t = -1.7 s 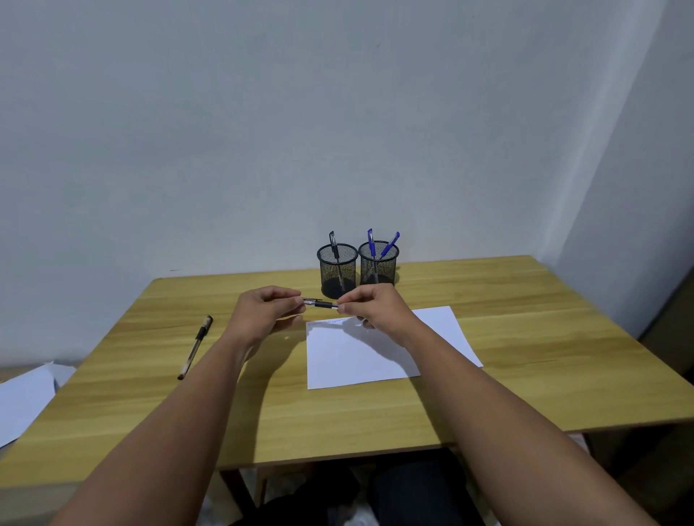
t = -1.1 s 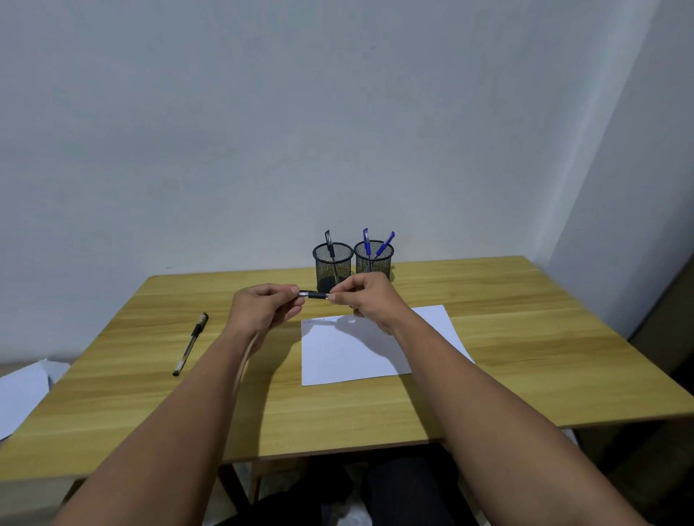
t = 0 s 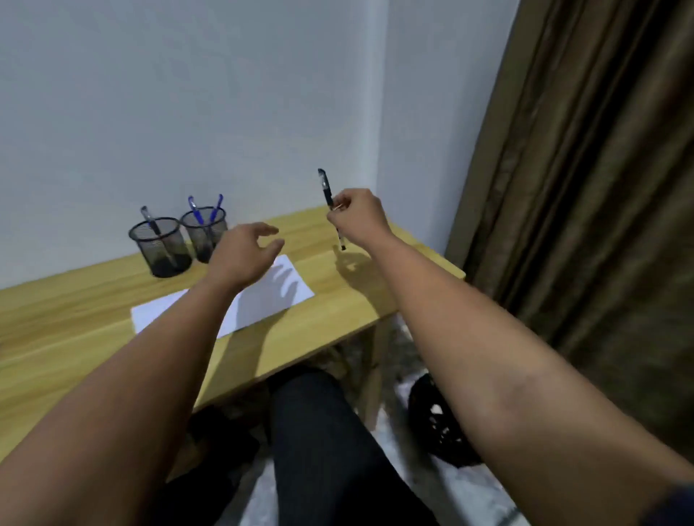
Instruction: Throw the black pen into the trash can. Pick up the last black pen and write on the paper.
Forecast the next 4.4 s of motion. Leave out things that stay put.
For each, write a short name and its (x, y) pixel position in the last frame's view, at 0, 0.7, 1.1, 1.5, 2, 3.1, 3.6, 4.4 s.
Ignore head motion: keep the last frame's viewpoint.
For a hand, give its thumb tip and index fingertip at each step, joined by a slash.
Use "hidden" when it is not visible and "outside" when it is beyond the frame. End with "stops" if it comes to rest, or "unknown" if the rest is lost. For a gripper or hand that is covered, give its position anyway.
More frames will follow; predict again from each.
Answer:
black pen: (333, 210) (490, 354) hidden hidden hidden hidden hidden hidden
black pen: outside outside outside outside outside (8, 380) (47, 329) (168, 223)
clear and black pen cap: outside outside outside outside outside hidden outside (144, 247)
left hand: (281, 241)/(275, 234) (418, 271)/(398, 268) (414, 268)/(399, 254) (382, 269)/(367, 259) (123, 293)/(110, 281) outside outside (142, 250)/(140, 268)
right hand: (334, 219)/(328, 214) (485, 352)/(494, 361) (510, 316)/(507, 318) (456, 251)/(455, 258) (218, 258)/(216, 266) outside/(24, 345) (47, 334)/(44, 329) (164, 224)/(160, 237)

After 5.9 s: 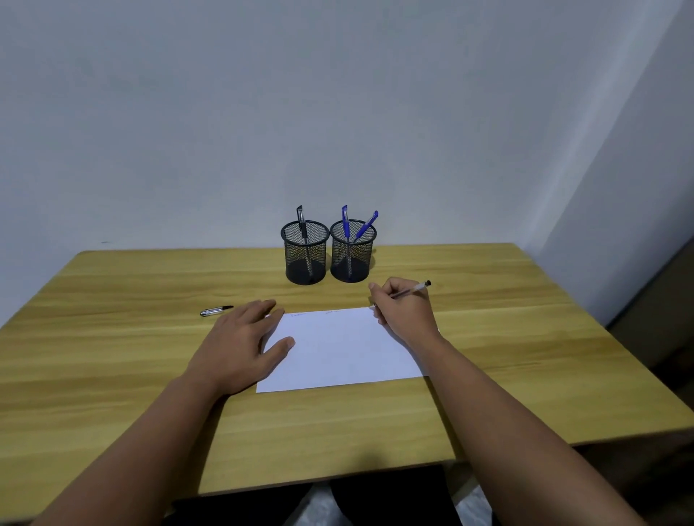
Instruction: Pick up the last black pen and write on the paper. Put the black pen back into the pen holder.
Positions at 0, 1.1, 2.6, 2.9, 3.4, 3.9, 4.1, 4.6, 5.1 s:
black pen: (401, 294) (399, 295) (431, 259) (390, 255) (316, 299) (309, 297) (317, 289) (332, 191) (307, 238)
clear and black pen cap: (215, 310) (215, 310) hidden (216, 310) (250, 289) (270, 291) (287, 282) (314, 160) (303, 213)
left hand: (287, 341)/(281, 312) (287, 342)/(279, 312) (232, 298)/(225, 282) (211, 314)/(210, 311) (239, 290)/(250, 289) (260, 292)/(271, 293) (272, 278)/(272, 297) (292, 245)/(266, 215) (320, 258)/(295, 235)
right hand: (371, 288)/(384, 310) (380, 292)/(392, 311) (434, 236)/(406, 249) (392, 242)/(382, 252) (317, 301)/(320, 297) (309, 298)/(311, 295) (318, 286)/(321, 289) (325, 200)/(329, 197) (305, 207)/(312, 193)

